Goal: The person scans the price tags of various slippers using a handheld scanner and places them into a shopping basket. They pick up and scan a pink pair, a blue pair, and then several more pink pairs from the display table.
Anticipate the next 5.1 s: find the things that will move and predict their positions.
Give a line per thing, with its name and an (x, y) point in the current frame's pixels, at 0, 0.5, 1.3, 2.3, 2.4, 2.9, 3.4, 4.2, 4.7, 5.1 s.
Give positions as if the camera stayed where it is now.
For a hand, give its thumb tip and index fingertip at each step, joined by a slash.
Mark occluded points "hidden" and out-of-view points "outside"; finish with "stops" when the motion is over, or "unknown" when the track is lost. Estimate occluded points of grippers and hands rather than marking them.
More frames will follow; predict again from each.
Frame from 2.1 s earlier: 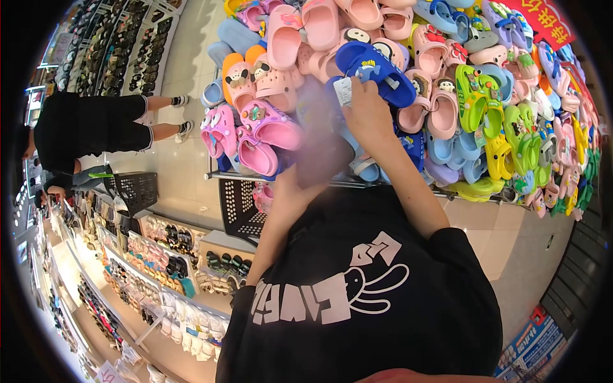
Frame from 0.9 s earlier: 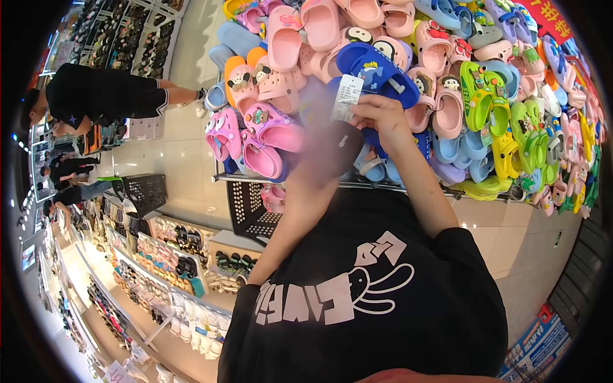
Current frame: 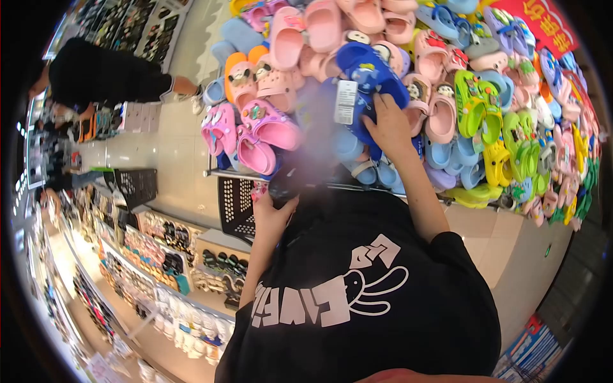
dark blue slipper pair with price tag: (368, 88) (378, 71) (293, 148) (290, 195) (286, 194) (367, 251) stops
black handheld barcode scanner: (292, 177) (268, 213) (260, 267) (266, 264) (269, 264) (280, 255) (298, 263) (365, 291) (385, 283) (384, 310)
black shopping basket with blue handle: (241, 205) (241, 205) (241, 205) (241, 205) (241, 205) (226, 237) (250, 244) (317, 263) (341, 268) (347, 283)
left hand: (295, 201)/(286, 193) (279, 230)/(269, 219) (266, 276)/(265, 273) (268, 265)/(269, 259) (271, 267)/(271, 262) (284, 267)/(275, 257) (304, 272)/(289, 262) (374, 296)/(361, 286) (385, 294)/(378, 288) (381, 320)/(380, 309)
right hand: (368, 118)/(377, 97) (369, 100)/(372, 86) (243, 209)/(232, 203) (273, 202)/(275, 201) (274, 207)/(277, 203) (279, 234)/(288, 227) (286, 236)/(296, 229) (365, 266)/(375, 260) (380, 266)/(387, 261) (387, 278)/(392, 275)

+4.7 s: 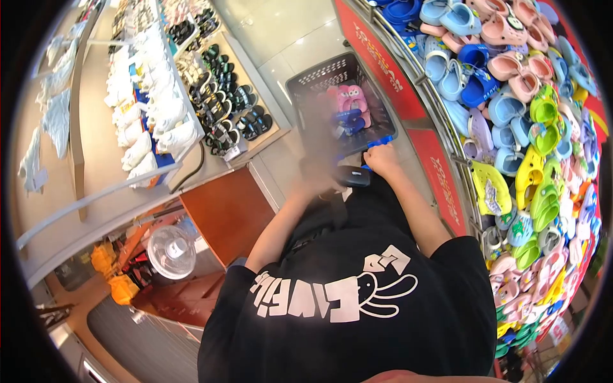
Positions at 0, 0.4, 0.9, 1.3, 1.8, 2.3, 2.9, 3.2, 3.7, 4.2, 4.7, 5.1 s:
black handheld barcode scanner: (350, 176) (326, 197) (285, 186) (263, 180) (301, 162) (296, 149) (283, 141) (295, 128) (328, 147) (353, 154) (361, 146) (365, 143)
black shopping basket with blue handle: (341, 105) (336, 120) (336, 153) (331, 168) (359, 159) (364, 145) (358, 154) (343, 164) (352, 186) (370, 213) (373, 214) (378, 215)
left hand: (339, 186)/(338, 175) (311, 205)/(321, 193) (273, 191)/(283, 181) (260, 186)/(271, 159) (289, 161)/(304, 143) (281, 148)/(293, 140) (274, 128)/(286, 133) (283, 115)/(294, 121) (322, 138)/(337, 146) (333, 143)/(340, 145) (358, 145)/(360, 145) (365, 145)/(364, 144)
right hand: (365, 152)/(372, 157) (359, 171)/(363, 176) (305, 195)/(309, 199) (274, 185)/(280, 188) (296, 175)/(303, 179) (291, 172)/(296, 170) (280, 153)/(286, 155) (277, 134)/(280, 135) (308, 151)/(306, 154) (325, 196)/(328, 196) (317, 258)/(319, 256) (337, 280)/(340, 281)

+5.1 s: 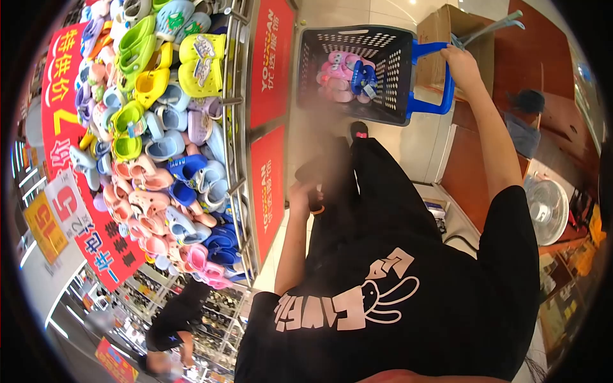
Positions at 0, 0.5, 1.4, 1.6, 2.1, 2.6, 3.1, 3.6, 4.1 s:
dark blue slipper pair with price tag: (364, 80) (364, 80) (364, 82) (364, 83) (326, 84) (282, 201) (232, 234) (183, 237) (153, 214)
black handheld barcode scanner: (312, 180) (313, 136) (314, 103) (315, 100) (273, 134) (239, 269) (198, 289) (162, 277) (171, 283)
black shopping basket with blue handle: (356, 75) (353, 60) stops
left hand: (313, 181)/(315, 178) (316, 135)/(321, 138) (319, 107)/(320, 102) (321, 105)/(321, 102) (273, 148)/(279, 136) (241, 273)/(237, 252) (202, 296)/(201, 284) (164, 284)/(160, 271) (171, 287)/(167, 277)
right hand: (448, 59)/(445, 55) (364, 130)/(362, 129) (362, 88)/(363, 80) (360, 88)/(360, 82) (324, 115)/(319, 97) (284, 245)/(272, 236) (222, 271)/(219, 262) (167, 263)/(174, 262) (135, 222)/(140, 225)

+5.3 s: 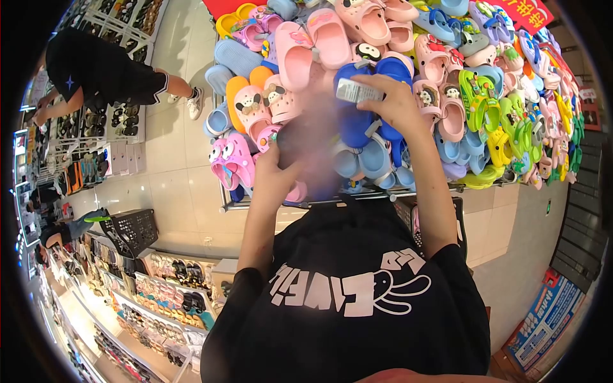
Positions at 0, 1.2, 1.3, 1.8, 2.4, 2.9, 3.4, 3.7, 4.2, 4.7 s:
dark blue slipper pair with price tag: (373, 96) (377, 97) (377, 97) (388, 88) (378, 105) (376, 98) (362, 81) (359, 78) (315, 79) (313, 79)
black handheld barcode scanner: (297, 146) (321, 139) (323, 140) (331, 189) (319, 204) (323, 207) (322, 201) (321, 199) (316, 201) (306, 204)
left hand: (304, 157)/(299, 148) (317, 157)/(317, 137) (319, 156)/(318, 138) (319, 209)/(319, 186) (308, 222)/(304, 203) (311, 225)/(309, 205) (310, 220)/(307, 202) (309, 217)/(305, 200) (307, 218)/(302, 202) (291, 224)/(286, 207)
right hand: (363, 108)/(355, 82) (369, 125)/(355, 100) (369, 124)/(355, 101) (352, 90)/(348, 72) (370, 157)/(365, 148) (369, 110)/(379, 112) (363, 94)/(378, 93) (359, 94)/(361, 93) (315, 93)/(321, 92) (316, 99)/(325, 91)

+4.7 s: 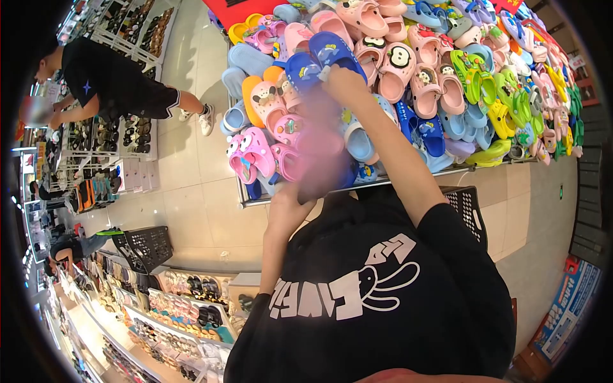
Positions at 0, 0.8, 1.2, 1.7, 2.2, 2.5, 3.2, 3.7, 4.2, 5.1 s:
dark blue slipper pair with price tag: (322, 67) (330, 80) stops
black handheld barcode scanner: (326, 178) (384, 202) (429, 235) (444, 282) (452, 278) (452, 278) (457, 264) (502, 215) (515, 204) (470, 207)
black shopping basket with blue handle: (462, 214) (462, 214) (462, 214) (453, 231) (452, 238) (457, 236) (463, 227) (478, 214) (491, 207) (473, 205)
left hand: (312, 199)/(306, 183) (374, 215)/(375, 198) (421, 239)/(421, 225) (437, 288)/(441, 278) (443, 285)/(446, 275) (444, 285)/(447, 275) (449, 274)/(449, 263) (502, 223)/(498, 217) (515, 212)/(513, 206) (468, 215)/(470, 205)
right hand: (326, 83)/(334, 77) (429, 213)/(428, 208) (440, 268)/(440, 265) (472, 288)/(470, 294) (455, 290)/(456, 291) (454, 288)/(449, 288) (476, 274)/(475, 276) (499, 261)/(497, 262) (512, 251)/(511, 252) (487, 202)/(486, 205)

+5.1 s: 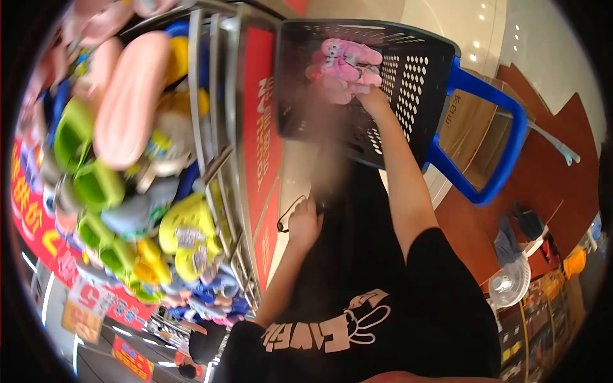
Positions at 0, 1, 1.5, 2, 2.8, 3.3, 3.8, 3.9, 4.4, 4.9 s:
black handheld barcode scanner: (316, 196) (302, 187) (302, 225) (218, 306) (138, 310) (130, 305) (124, 304) (119, 303) (102, 292) (87, 281)
pink slipper pair with cartoon eyes: (349, 60) (347, 82) (346, 31) (171, 144) (73, 145) (81, 130) (84, 144) (84, 146) (86, 142) (86, 147)
left hand: (321, 217)/(312, 198) (305, 201)/(295, 182) (313, 246)/(300, 235) (232, 320)/(226, 300) (147, 321)/(143, 313) (139, 315)/(136, 308) (134, 317)/(130, 308) (130, 317)/(125, 308) (112, 306)/(108, 297) (98, 295)/(91, 287)
right hand: (355, 92)/(367, 80) (351, 81)/(347, 83) (337, 187)/(305, 131) (137, 327)/(133, 305) (52, 231)/(52, 215) (63, 214)/(57, 198) (61, 228)/(60, 218) (67, 233)/(70, 230) (73, 246)/(77, 245) (59, 239)/(64, 239)

